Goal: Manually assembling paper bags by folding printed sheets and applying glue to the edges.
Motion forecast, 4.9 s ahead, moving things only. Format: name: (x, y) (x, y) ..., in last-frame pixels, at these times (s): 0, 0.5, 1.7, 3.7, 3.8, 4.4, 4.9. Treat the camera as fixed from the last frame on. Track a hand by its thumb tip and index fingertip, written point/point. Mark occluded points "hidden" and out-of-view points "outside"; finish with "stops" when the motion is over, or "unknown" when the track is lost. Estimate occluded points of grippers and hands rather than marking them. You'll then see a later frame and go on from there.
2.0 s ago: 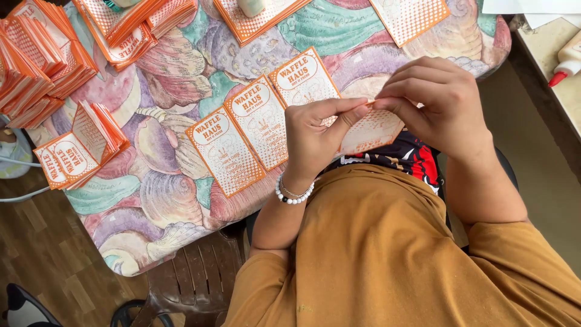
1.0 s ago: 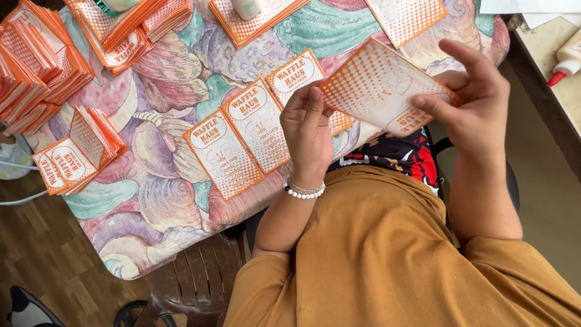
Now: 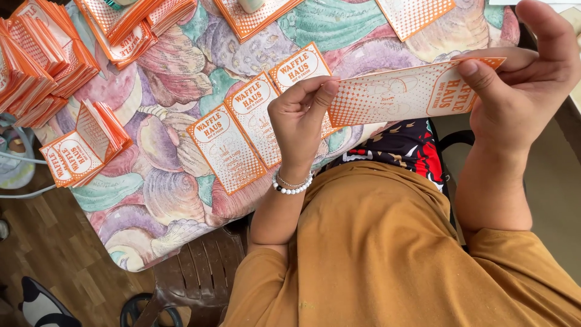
orange and white Waffle Haus paper bag: (404, 94) (405, 92) (401, 92) (415, 18) stops
printed Waffle Haus paper sheet with white inside: (300, 68) (300, 68) (300, 68) (320, 88) (322, 90) (370, 99) (344, 99)
left hand: (334, 86)/(333, 80) (332, 86)/(332, 83) (332, 85)/(332, 82) (349, 130)/(347, 119) (346, 129)/(349, 117) (309, 137)/(272, 146) (296, 113)/(265, 108)
right hand: (461, 60)/(526, 10) (457, 58)/(515, 10) (465, 42)/(506, 13) (430, 1)/outside (420, 18)/(422, 8) (362, 113)/(381, 86) (424, 41)/(421, 31)

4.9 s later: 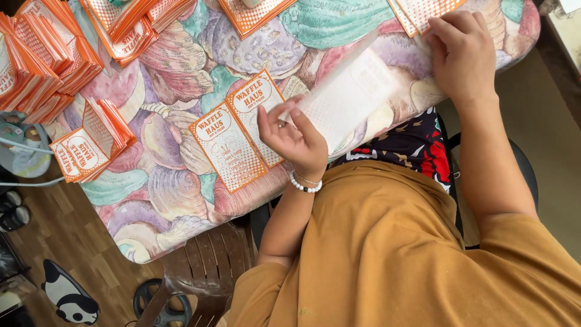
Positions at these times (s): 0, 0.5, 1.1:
printed Waffle Haus paper sheet with white inside: (343, 98) (328, 77) (334, 69)
left hand: (294, 111)/(261, 107) (284, 98)/(250, 90) (288, 99)/(259, 89)
right hand: (435, 32)/(431, 21) (429, 40)/(420, 37) (407, 96)/(422, 71)

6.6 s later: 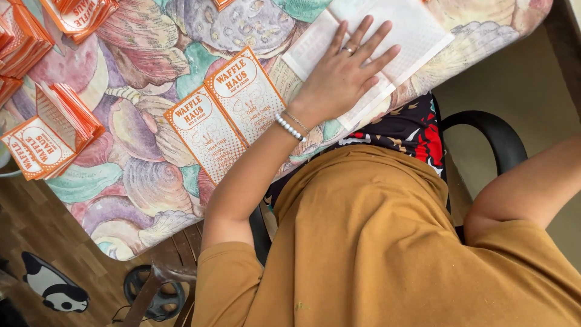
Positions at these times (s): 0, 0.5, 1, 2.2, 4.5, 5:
printed Waffle Haus paper sheet with white inside: (377, 50) (387, 38) (396, 45) (389, 49) hidden (383, 66)
white glue bottle with red nozzle: hidden outside (574, 39) (337, 100) (359, 92) (374, 87)
left hand: (379, 77)/(401, 46) (382, 84)/(403, 55) (368, 89)/(386, 57) (363, 99)/(365, 52) unknown

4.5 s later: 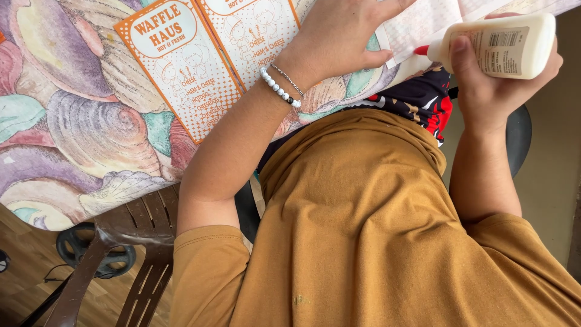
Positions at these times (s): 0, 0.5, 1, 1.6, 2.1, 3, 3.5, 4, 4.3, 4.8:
printed Waffle Haus paper sheet with white inside: hidden (433, 17) (429, 20) (432, 20) (430, 22) (419, 28) (395, 8) outside outside outside
white glue bottle with red nozzle: (495, 46) (509, 41) (531, 28) (535, 28) (542, 30) outside outside outside outside outside
right hand: (466, 38)/(533, 37) (486, 27)/(540, 16) (519, 7)/outside (525, 8)/(553, 0) (544, 9)/(555, 11) unknown

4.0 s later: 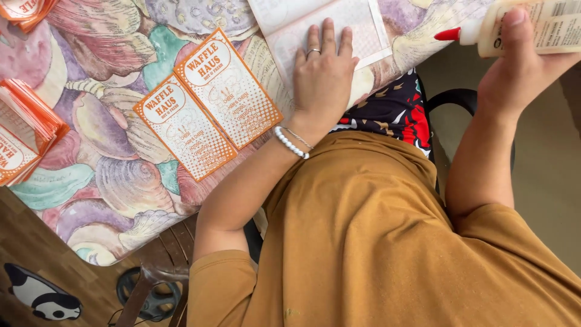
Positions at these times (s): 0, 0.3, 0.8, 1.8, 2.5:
printed Waffle Haus paper sheet with white inside: (313, 16) (326, 22) (329, 30) (334, 44) (333, 50)
white glue bottle with red nozzle: (528, 27) (527, 32) (425, 58) (370, 68) (361, 78)
left hand: (356, 60)/(348, 29) (314, 63)/(331, 42) (319, 79)/(318, 61) (324, 90)/(319, 60) (323, 87)/(317, 61)
right hand: (516, 11)/(546, 1) (511, 15)/(541, 4) (399, 62)/(451, 47) (341, 70)/(360, 60) (339, 81)/(376, 63)

